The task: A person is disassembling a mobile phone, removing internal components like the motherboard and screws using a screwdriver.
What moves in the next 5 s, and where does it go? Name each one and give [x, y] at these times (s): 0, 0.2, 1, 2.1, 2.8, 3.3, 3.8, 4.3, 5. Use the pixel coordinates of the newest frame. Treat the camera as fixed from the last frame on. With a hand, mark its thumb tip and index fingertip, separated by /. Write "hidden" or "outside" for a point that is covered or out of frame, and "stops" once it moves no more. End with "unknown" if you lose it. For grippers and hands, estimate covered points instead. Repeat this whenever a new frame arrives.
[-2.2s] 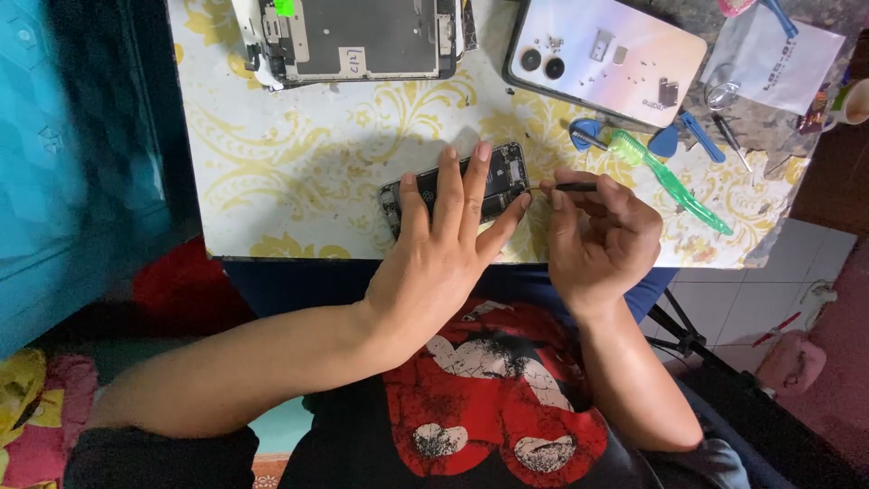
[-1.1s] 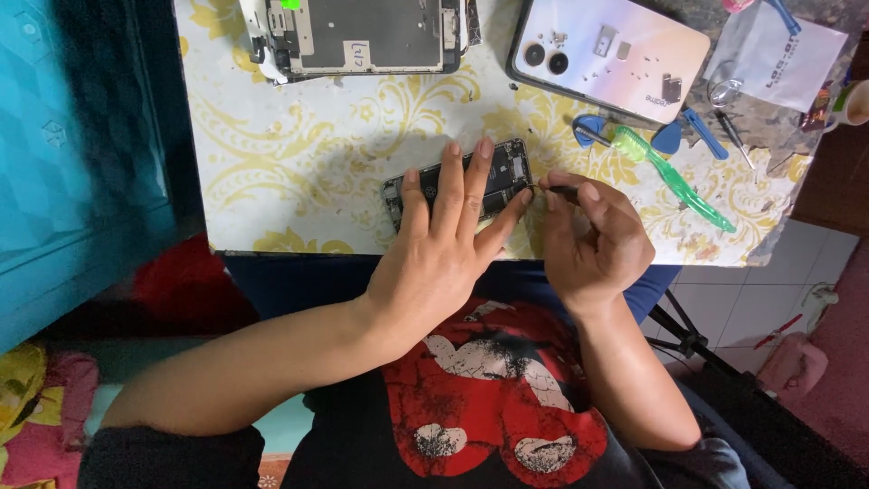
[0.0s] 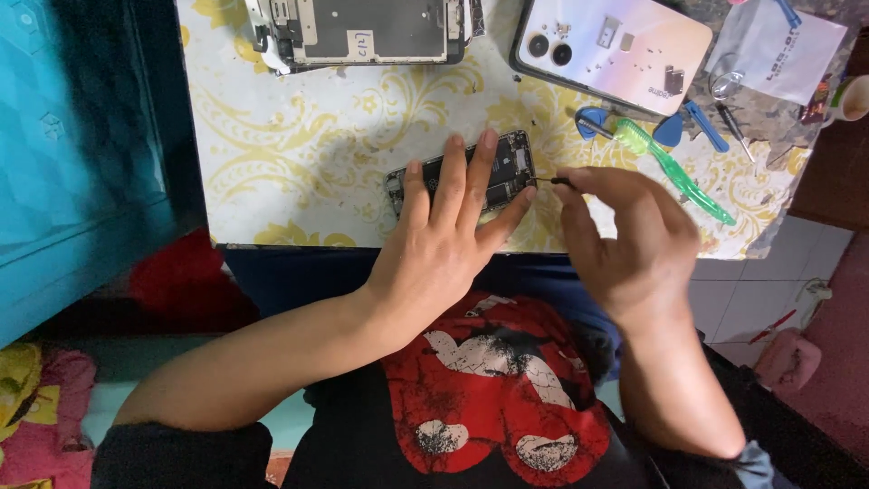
opened phone chassis with battery: [462, 179] [462, 178] [460, 176] [472, 185] [463, 179] [464, 181] [464, 181] [462, 183] [492, 206]
small black screwdriver: [562, 181] [563, 183] [548, 182] [578, 179] [598, 174] [622, 197] [610, 193] [607, 186] [607, 186]
left hand: [496, 234]/[539, 182] [488, 233]/[543, 182] [485, 230]/[538, 184] [499, 199]/[496, 164] [519, 160]/[511, 155] [531, 146]/[526, 145] [587, 57]/[584, 73] [485, 216]/[500, 124] [521, 236]/[505, 147]
right hand: [565, 188]/[579, 174] [572, 190]/[581, 185] [554, 172]/[604, 196] [565, 176]/[564, 167] [595, 172]/[590, 163] [608, 192]/[616, 189] [594, 187]/[602, 188] [596, 194]/[610, 179] [566, 187]/[540, 172]

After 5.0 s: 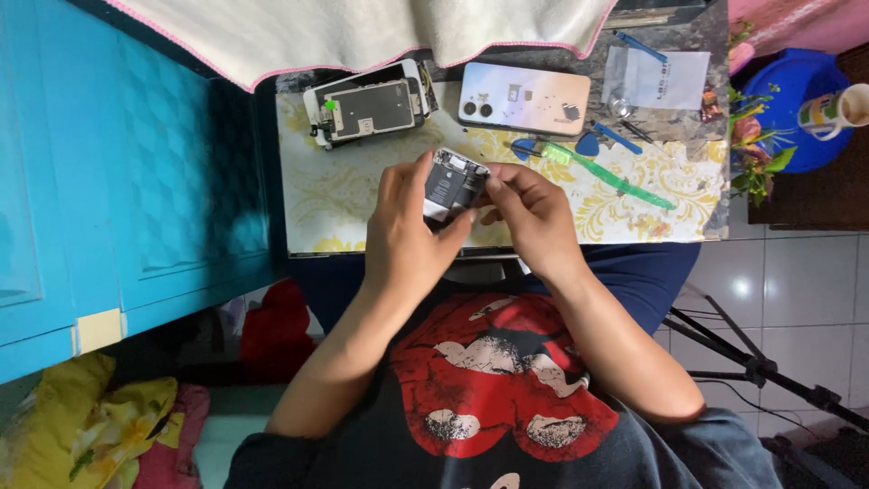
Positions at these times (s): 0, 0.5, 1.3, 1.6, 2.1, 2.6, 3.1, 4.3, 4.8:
opened phone chassis with battery: [447, 200] [447, 249] [455, 262] [458, 265] [462, 270] [466, 282] [469, 284] [459, 210] [444, 195]
left hand: [465, 214]/[430, 153] [465, 256]/[413, 187] [464, 269]/[435, 213] [468, 272]/[436, 212] [476, 276]/[438, 210] [479, 242]/[478, 210] [481, 244]/[481, 225] [486, 244]/[458, 195] [447, 226]/[447, 184]
right hand: [495, 182]/[478, 177] [493, 207]/[480, 210] [489, 220]/[469, 231] [494, 220]/[473, 236] [492, 226]/[478, 238] [492, 243]/[474, 253] [487, 266]/[485, 231] [479, 198]/[491, 193] [536, 186]/[543, 175]

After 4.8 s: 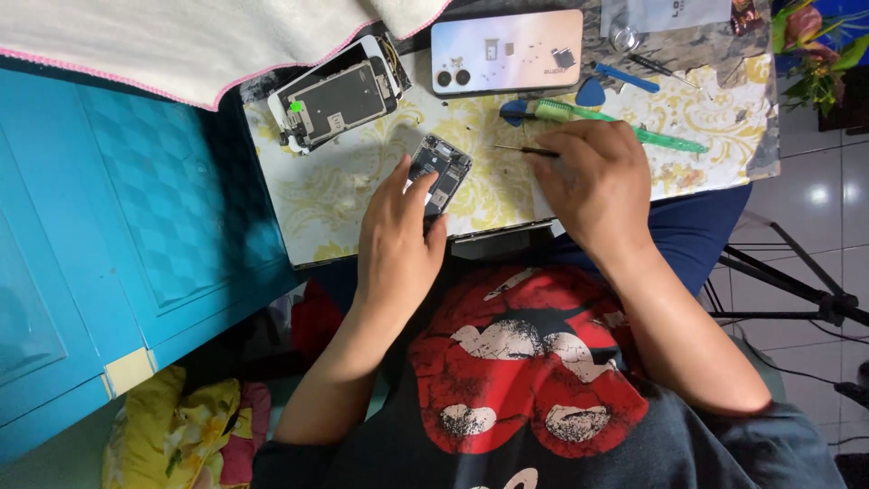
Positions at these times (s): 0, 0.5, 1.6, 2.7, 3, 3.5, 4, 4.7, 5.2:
small black screwdriver: [530, 149] [550, 143] [571, 121] [600, 113] [556, 178] [547, 192] [537, 196] [544, 140] [540, 128]
left hand: [442, 216]/[432, 173] [442, 212]/[444, 185] [484, 106]/[467, 75] [518, 135]/[517, 129] [507, 185]/[503, 182] [491, 198]/[492, 197] [485, 198]/[488, 196] [493, 164]/[497, 150] [485, 174]/[468, 136]
right hand: [536, 153]/[541, 140] [544, 142]/[546, 134] [563, 143]/[588, 85] [583, 132]/[641, 81] [545, 184]/[606, 152] [543, 196]/[598, 168] [530, 200]/[573, 181] [543, 150]/[587, 115] [539, 141]/[580, 108]

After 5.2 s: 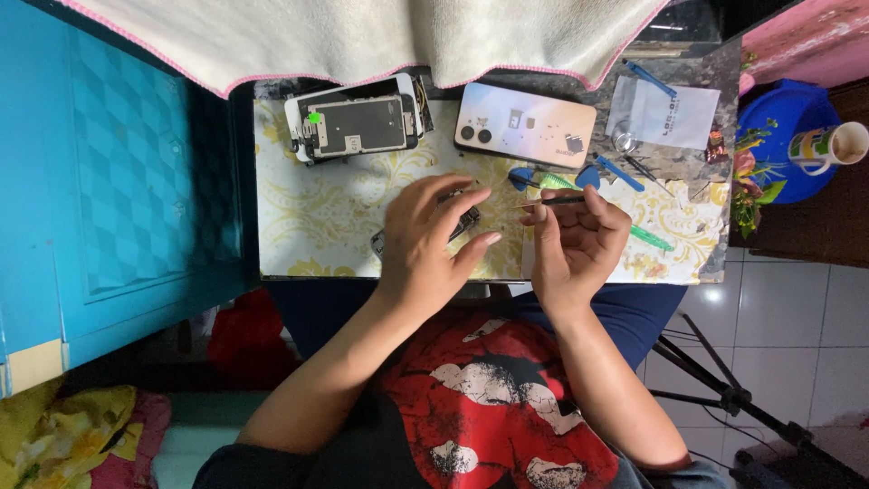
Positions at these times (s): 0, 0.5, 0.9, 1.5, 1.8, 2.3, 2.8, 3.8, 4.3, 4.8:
small black screwdriver: [554, 201] [510, 213] [502, 213] [517, 207] [505, 212] [502, 213] [485, 217] [484, 215] hidden hidden
left hand: [492, 229]/[487, 191] [442, 242]/[459, 213] [443, 244]/[466, 212] [443, 245]/[471, 210] [443, 243]/[472, 208] [442, 241]/[468, 209] [443, 240]/[465, 210] [444, 241]/[466, 212] [444, 238]/[478, 205] [447, 241]/[478, 205]
right hand: [543, 210]/[587, 192] [505, 221]/[531, 202] [498, 219]/[522, 203] [508, 214]/[538, 196] [501, 219]/[527, 202] [500, 219]/[522, 203] [493, 226]/[492, 215] [494, 210]/[525, 222] [475, 206]/[509, 209] [477, 204]/[513, 209]

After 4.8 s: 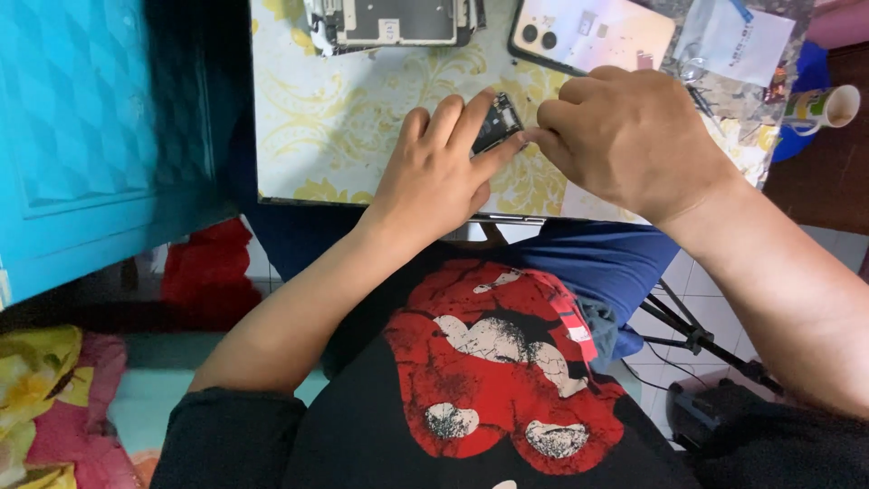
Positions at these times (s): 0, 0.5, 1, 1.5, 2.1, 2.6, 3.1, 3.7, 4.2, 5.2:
opened phone chassis with battery: [475, 139] [474, 137] [474, 139] [474, 139] [474, 138] [477, 137] [473, 151] [478, 169] [472, 163] [486, 174]
small black screwdriver: hidden hidden hidden hidden [533, 140] [593, 125] [611, 155] [571, 140] [551, 133] hidden
left hand: [483, 171]/[536, 127] [479, 168]/[529, 131] [481, 171]/[534, 130] [480, 170]/[533, 130] [479, 169]/[526, 132] [483, 171]/[519, 132] [492, 167]/[486, 57] [492, 117]/[488, 89] [504, 123]/[490, 90] [507, 123]/[507, 103]
right hand: [530, 126]/[572, 136] [512, 134]/[570, 146] [515, 138]/[574, 153] [523, 136]/[565, 129] [550, 127]/[569, 133] [583, 129]/[596, 116] [613, 160]/[618, 155] [574, 141]/[580, 142] [557, 136]/[558, 128] [544, 126]/[555, 139]

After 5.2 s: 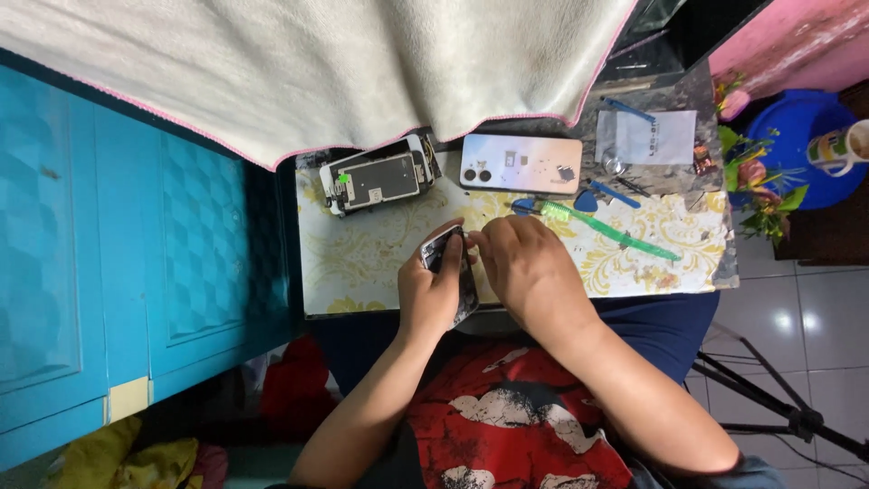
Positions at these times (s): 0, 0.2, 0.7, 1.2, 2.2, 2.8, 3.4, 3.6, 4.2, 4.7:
small black screwdriver: hidden hidden hidden [480, 231] [474, 224] [475, 221] [482, 212] [487, 211] [467, 220] [535, 159]
right hand: [477, 236]/[492, 242] [480, 239]/[481, 241] [470, 226]/[447, 195] [465, 227]/[459, 201] [468, 229]/[474, 217] [469, 225]/[477, 207] [486, 217]/[493, 191] [490, 221]/[477, 212] [465, 232]/[465, 227] [526, 176]/[527, 173]

